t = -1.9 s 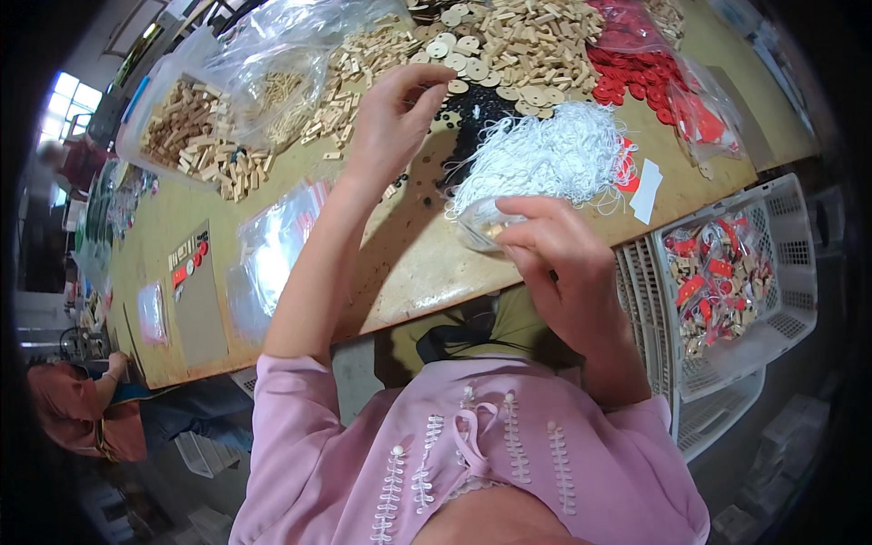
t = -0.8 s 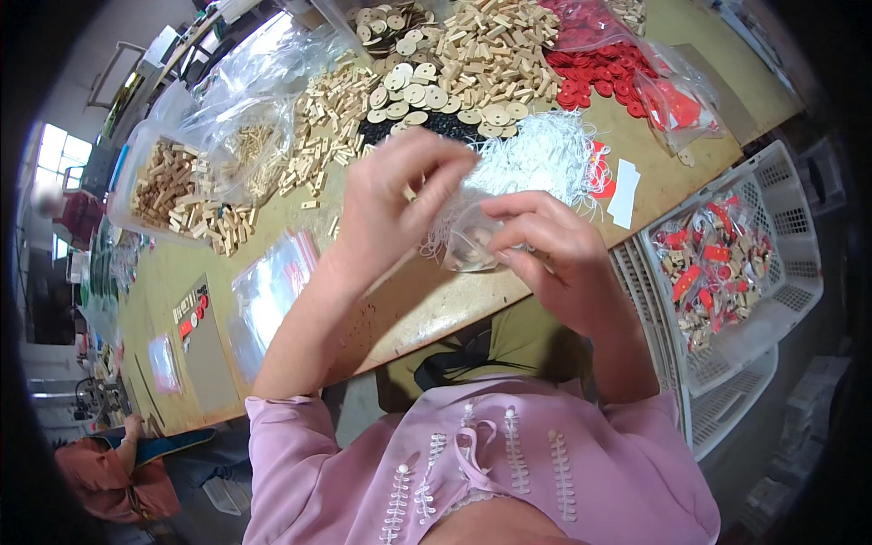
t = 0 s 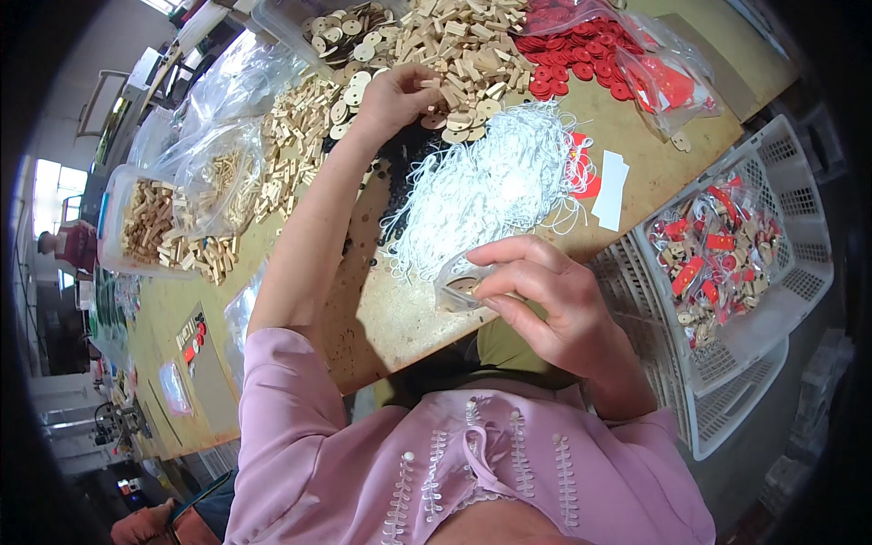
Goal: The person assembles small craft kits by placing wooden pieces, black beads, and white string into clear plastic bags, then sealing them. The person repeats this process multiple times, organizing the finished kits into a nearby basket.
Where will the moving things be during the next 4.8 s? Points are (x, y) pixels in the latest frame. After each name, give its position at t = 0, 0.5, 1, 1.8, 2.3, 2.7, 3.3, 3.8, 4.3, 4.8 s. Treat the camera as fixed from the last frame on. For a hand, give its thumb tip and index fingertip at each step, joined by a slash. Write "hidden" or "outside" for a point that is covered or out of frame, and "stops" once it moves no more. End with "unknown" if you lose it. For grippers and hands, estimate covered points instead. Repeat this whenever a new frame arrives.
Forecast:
clear zip bag with kit parts: (461, 283) (457, 269) (415, 303) (438, 289) (437, 287) (436, 285) (429, 292) (425, 293) (425, 296) (392, 293)
pair of short wooden blocks: (431, 90) (413, 150) (402, 265) hidden hidden hidden hidden hidden hidden hidden
small bunch of wooden pieces: hidden hidden hidden hidden hidden (432, 87) (437, 105) (418, 115) (415, 109) (356, 251)
left hand: (442, 90)/(437, 80) (397, 167)/(407, 142) (405, 283)/(405, 244) (441, 101)/(449, 90) (447, 117)/(443, 104) (441, 92)/(441, 91) (452, 118)/(443, 117) (424, 83)/(431, 83) (449, 117)/(447, 113) (383, 270)/(384, 250)
right hand: (492, 299)/(488, 292) (490, 279)/(482, 272) (443, 304)/(431, 301) (464, 312)/(461, 306) unknown

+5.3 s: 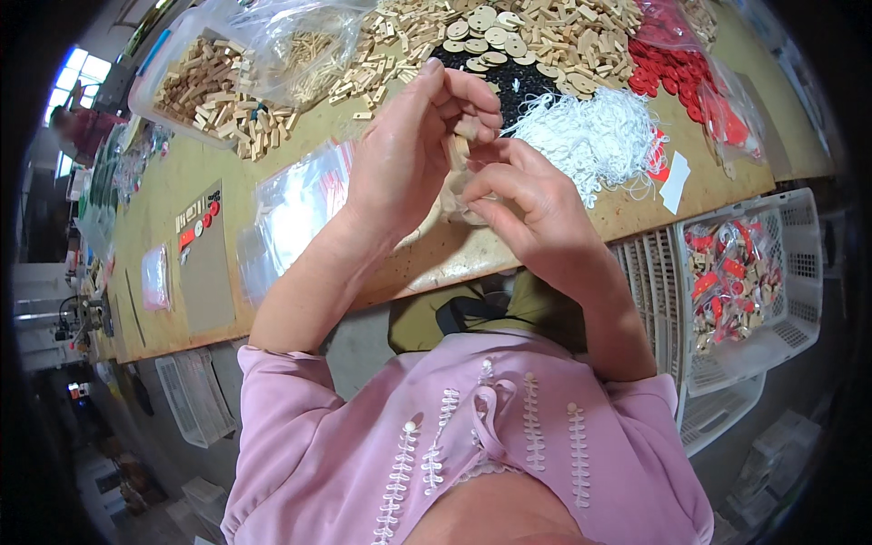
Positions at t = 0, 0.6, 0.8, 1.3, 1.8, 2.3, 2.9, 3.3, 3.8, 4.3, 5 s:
clear zip bag with kit parts: (459, 199) (505, 203) (560, 196) (587, 161) (574, 137) (585, 147) (574, 138) (578, 165) (568, 162) (572, 171) (572, 191)
red plastic wheel: hidden hidden hidden hidden hidden hidden (661, 92) (578, 125) (578, 143) (582, 149) hidden
red flag sticker with white backing: (673, 187) (673, 187) (673, 187) (673, 187) (673, 187) (673, 187) (673, 187) (673, 189) (672, 191) (688, 182) (600, 167)
left hand: (423, 59)/(488, 100) (486, 178)/(480, 164) (555, 171)/(547, 162) (576, 178)/(571, 172) (563, 161)/(565, 155) (567, 162)/(573, 154) (566, 158)/(568, 151) (568, 167)/(578, 149) (562, 159)/(567, 145) (569, 164)/(576, 152) (568, 171)/(583, 160)
right hand: (479, 207)/(472, 197) (525, 188)/(524, 181) (594, 151)/(586, 138) (633, 92)/(638, 81) (654, 91)/(652, 82) (615, 109)/(598, 94) (644, 96)/(649, 90) (599, 114)/(593, 96) (671, 224)/(679, 203) (708, 185)/(703, 175) (618, 127)/(601, 125)

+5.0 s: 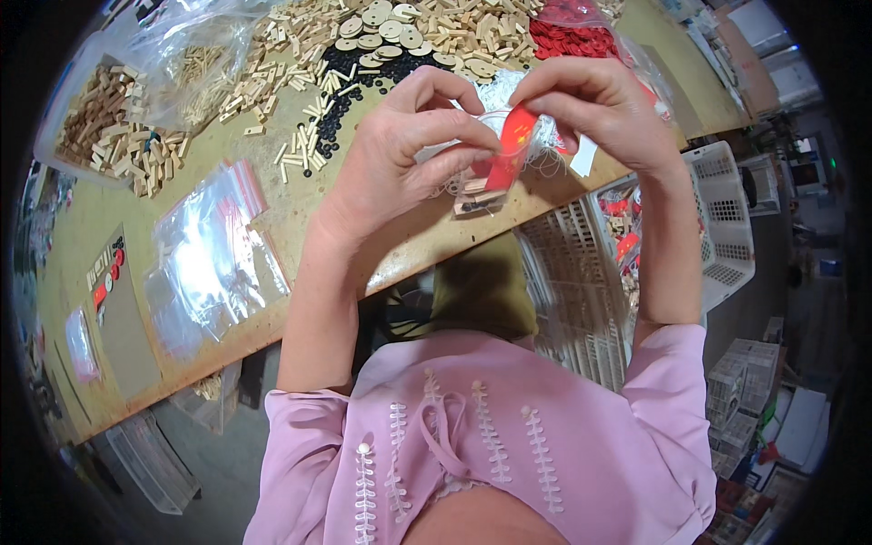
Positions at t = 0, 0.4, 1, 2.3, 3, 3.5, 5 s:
clear zip bag with kit parts: (482, 177) (464, 193) (413, 263) (388, 249) (385, 294) (406, 254) (379, 252)
red flag sticker with white backing: (511, 147) (477, 176) (422, 250) (394, 254) hidden hidden (389, 256)
piece of white string: hidden hidden hidden (460, 95) (390, 241) (421, 256) (403, 249)
left hand: (475, 157)/(491, 143) (452, 165)/(460, 148) (414, 234)/(410, 223) (367, 258)/(364, 252) (396, 270)/(387, 257) (404, 284)/(400, 271) (358, 242)/(349, 223)
right hand: (526, 105)/(507, 104) (499, 147)/(487, 152) (434, 243)/(433, 239) (476, 94)/(472, 91) (424, 269)/(409, 259) (447, 253)/(421, 250) (412, 232)/(405, 227)

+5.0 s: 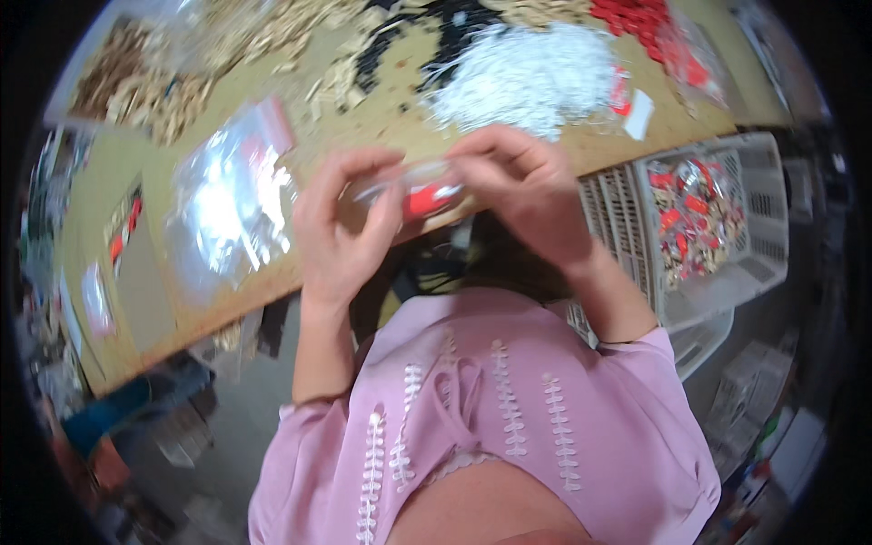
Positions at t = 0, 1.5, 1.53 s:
empty clear zip bag: hidden (240, 199) (275, 210)
left hand: (394, 183)/(385, 162) (305, 198)/(293, 202) (293, 202)/(276, 203)
right hand: (455, 174)/(447, 168) (482, 191)/(472, 189) (476, 193)/(466, 192)

